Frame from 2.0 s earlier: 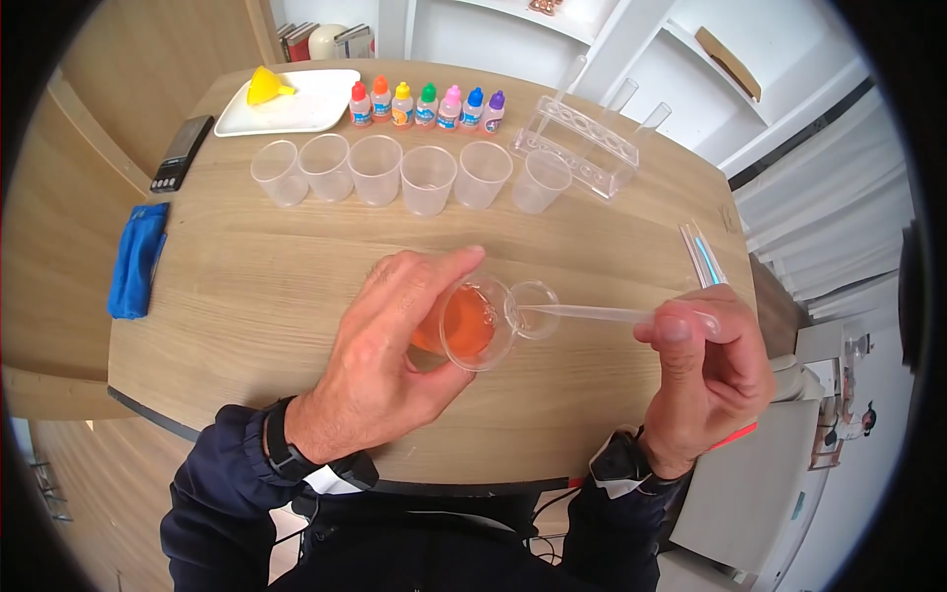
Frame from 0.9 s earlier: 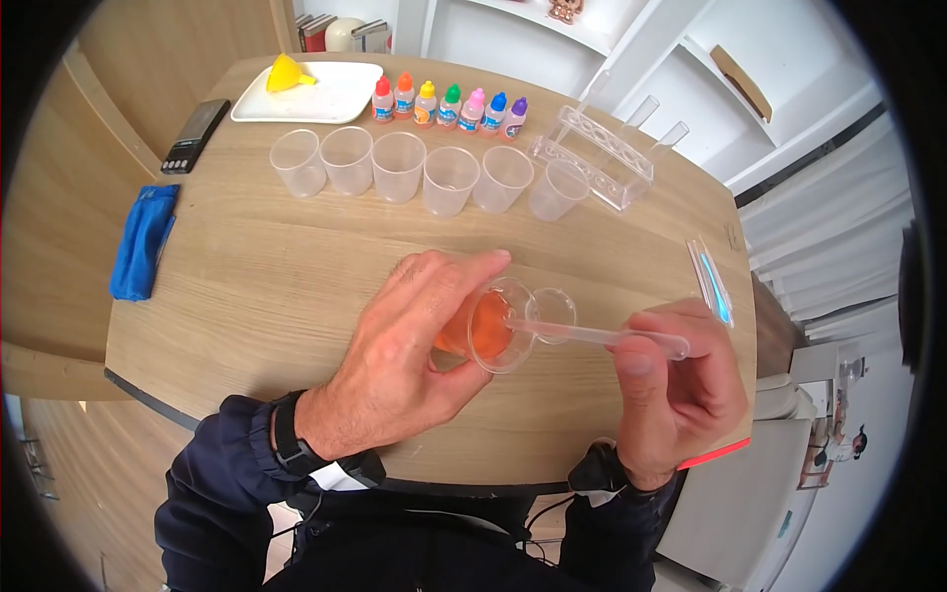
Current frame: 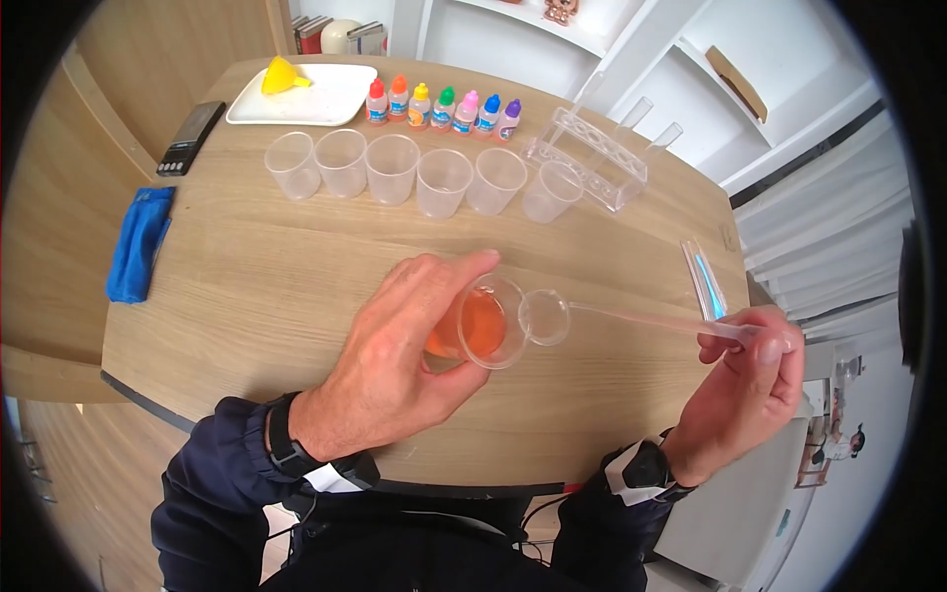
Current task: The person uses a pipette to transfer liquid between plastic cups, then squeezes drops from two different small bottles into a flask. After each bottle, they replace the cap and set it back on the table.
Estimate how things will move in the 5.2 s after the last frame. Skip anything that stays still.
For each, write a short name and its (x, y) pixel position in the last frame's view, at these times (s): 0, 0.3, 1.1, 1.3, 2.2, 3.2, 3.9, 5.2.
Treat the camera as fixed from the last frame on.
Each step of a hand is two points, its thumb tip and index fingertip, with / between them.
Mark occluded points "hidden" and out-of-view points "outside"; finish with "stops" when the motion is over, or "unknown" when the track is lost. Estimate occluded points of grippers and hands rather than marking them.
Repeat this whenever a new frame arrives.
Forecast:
clear plastic pipette: (678, 324) (642, 325) (652, 345) (616, 343) (564, 337) (582, 337) (623, 324) (590, 337)
right hand: (769, 338)/(746, 320) (695, 317)/(702, 316) (737, 361)/(719, 364) (665, 352)/(674, 354) (551, 336)/(596, 319) (588, 336)/(622, 311) (660, 313)/(671, 318) (602, 333)/(632, 325)

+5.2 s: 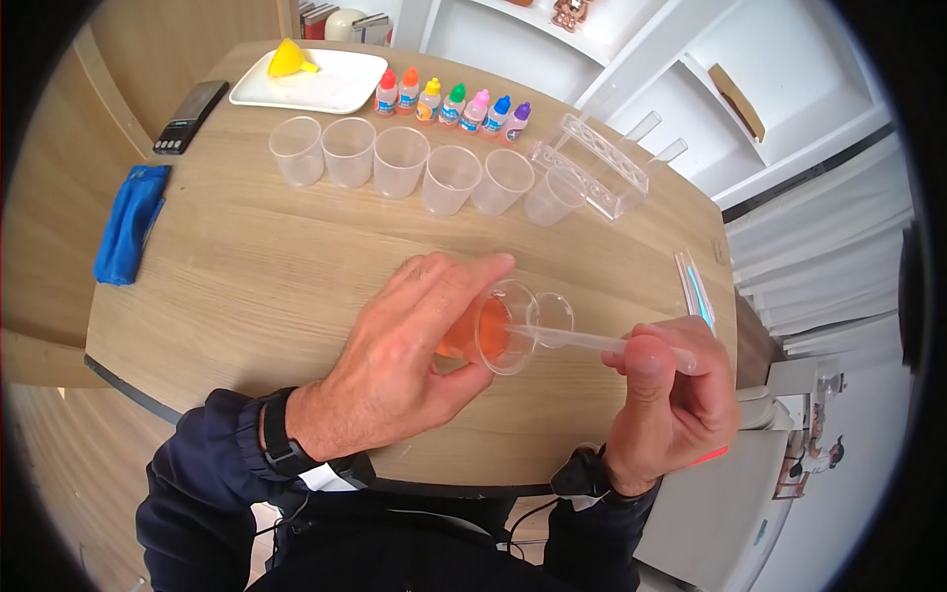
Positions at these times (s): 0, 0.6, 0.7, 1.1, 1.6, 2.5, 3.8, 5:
clear plastic pipette: (599, 343) (583, 333) (584, 333) (579, 332) (578, 331) (630, 333) (593, 339) (634, 335)
right hand: (612, 341)/(639, 334) (603, 336)/(637, 308) (606, 340)/(637, 307) (603, 349)/(624, 306) (604, 345)/(626, 306) (686, 328)/(685, 334) (611, 361)/(652, 327) (702, 334)/(702, 331)

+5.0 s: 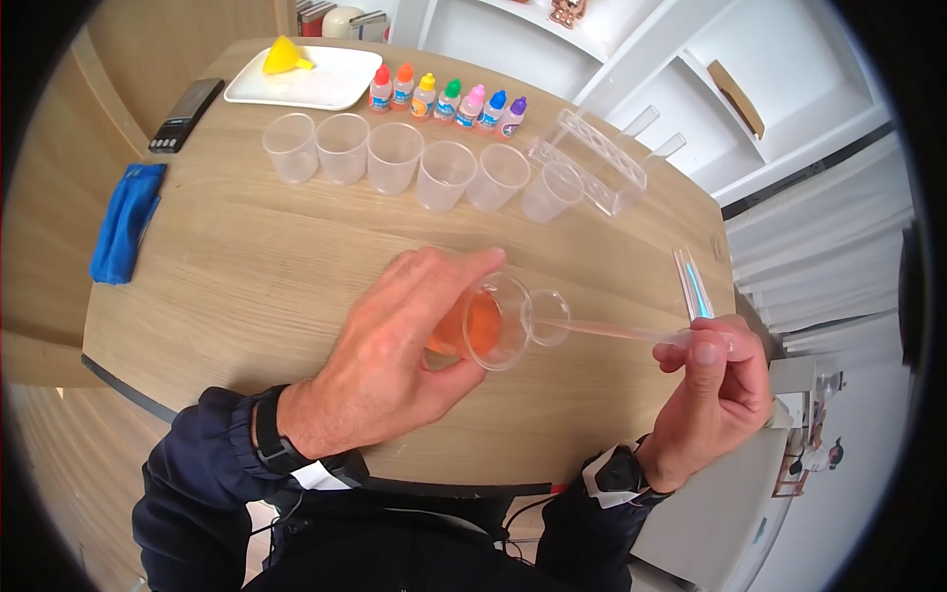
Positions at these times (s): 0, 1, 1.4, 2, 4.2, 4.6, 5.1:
clear plastic pipette: (630, 333) (609, 348) (586, 347) (580, 341) (585, 341) (632, 354) (634, 336)
right hand: (701, 333)/(701, 329) (687, 359)/(682, 360) (599, 356)/(639, 343) (579, 360)/(634, 326) (613, 359)/(646, 325) (727, 377)/(711, 347) (702, 340)/(700, 344)

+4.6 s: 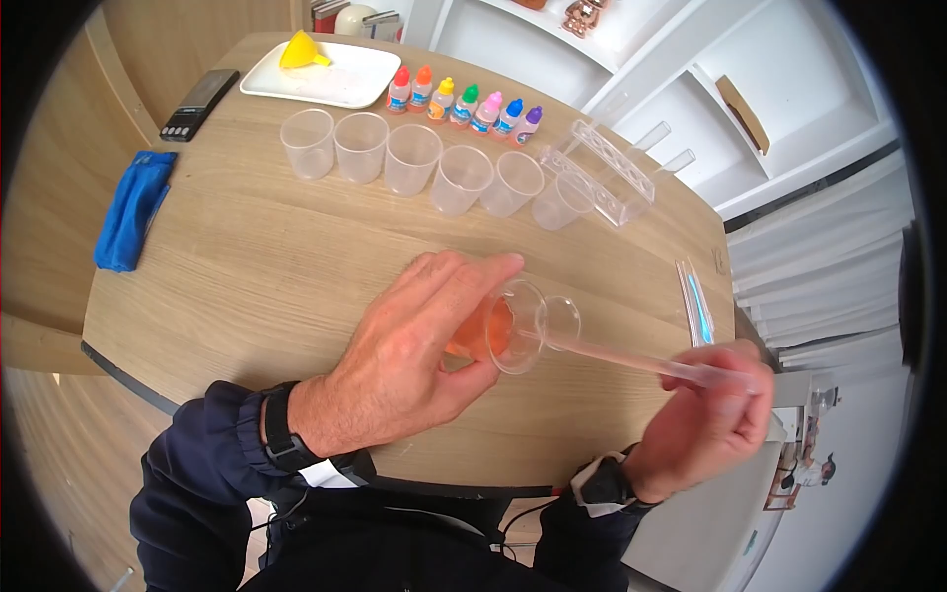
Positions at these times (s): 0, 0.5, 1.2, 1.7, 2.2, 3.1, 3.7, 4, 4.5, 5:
clear plastic pipette: (641, 361) (642, 345) (628, 359) (596, 352) (588, 346) (643, 343) (611, 348) (588, 339) (585, 338) (651, 343)
right hand: (729, 385)/(714, 357) (706, 351)/(703, 354) (714, 384)/(696, 379) (620, 356)/(646, 358) (593, 358)/(634, 335) (710, 338)/(702, 350) (675, 357)/(681, 361) (602, 340)/(635, 342) (597, 343)/(636, 325) (733, 344)/(721, 346)

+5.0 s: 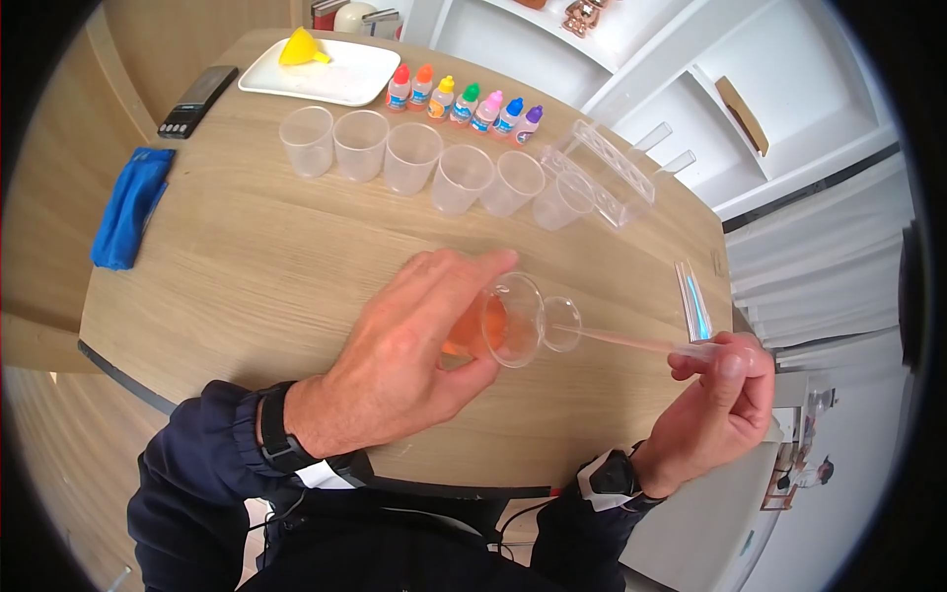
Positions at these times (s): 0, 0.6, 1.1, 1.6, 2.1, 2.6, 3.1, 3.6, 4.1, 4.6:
clear plastic pipette: (651, 345) (667, 351) (595, 343) (623, 349) (641, 339) (657, 341) (592, 352) (582, 351) (587, 346) (601, 346)
right hand: (732, 346)/(720, 348) (765, 373)/(730, 381) (615, 350)/(648, 345) (700, 366)/(697, 346) (706, 335)/(702, 340) (734, 347)/(722, 347) (613, 364)/(647, 353) (597, 355)/(627, 360) (610, 347)/(635, 350) (651, 362)/(663, 340)

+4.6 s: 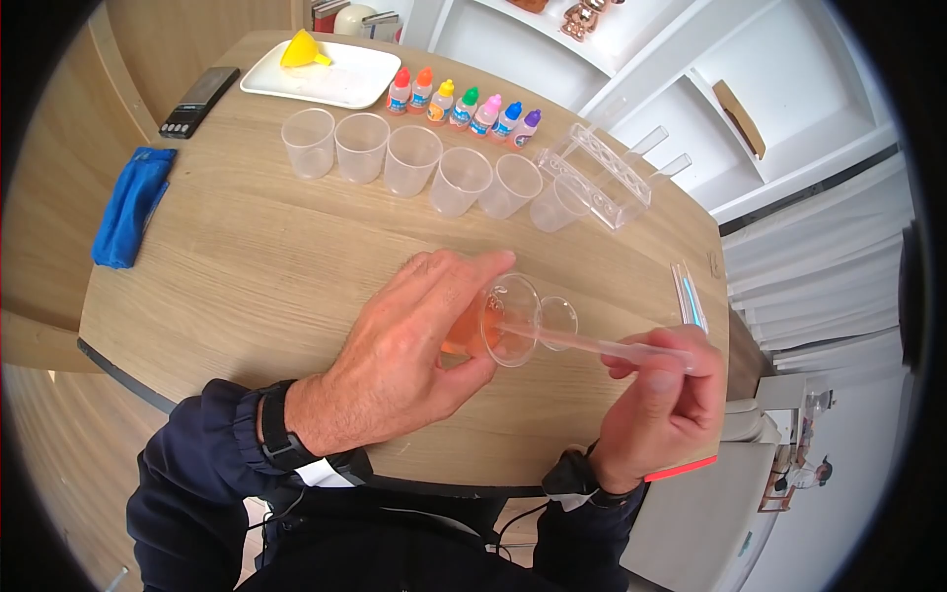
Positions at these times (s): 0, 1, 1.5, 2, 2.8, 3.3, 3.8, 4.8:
clear plastic pipette: (596, 345) (661, 350) (589, 352) (574, 344) (613, 347) (634, 334) (663, 353) (587, 335)
right hand: (645, 360)/(657, 339) (765, 371)/(727, 365) (628, 354)/(648, 359) (598, 340)/(619, 347) (702, 356)/(689, 338) (697, 325)/(691, 334) (759, 373)/(729, 381) (609, 337)/(634, 323)

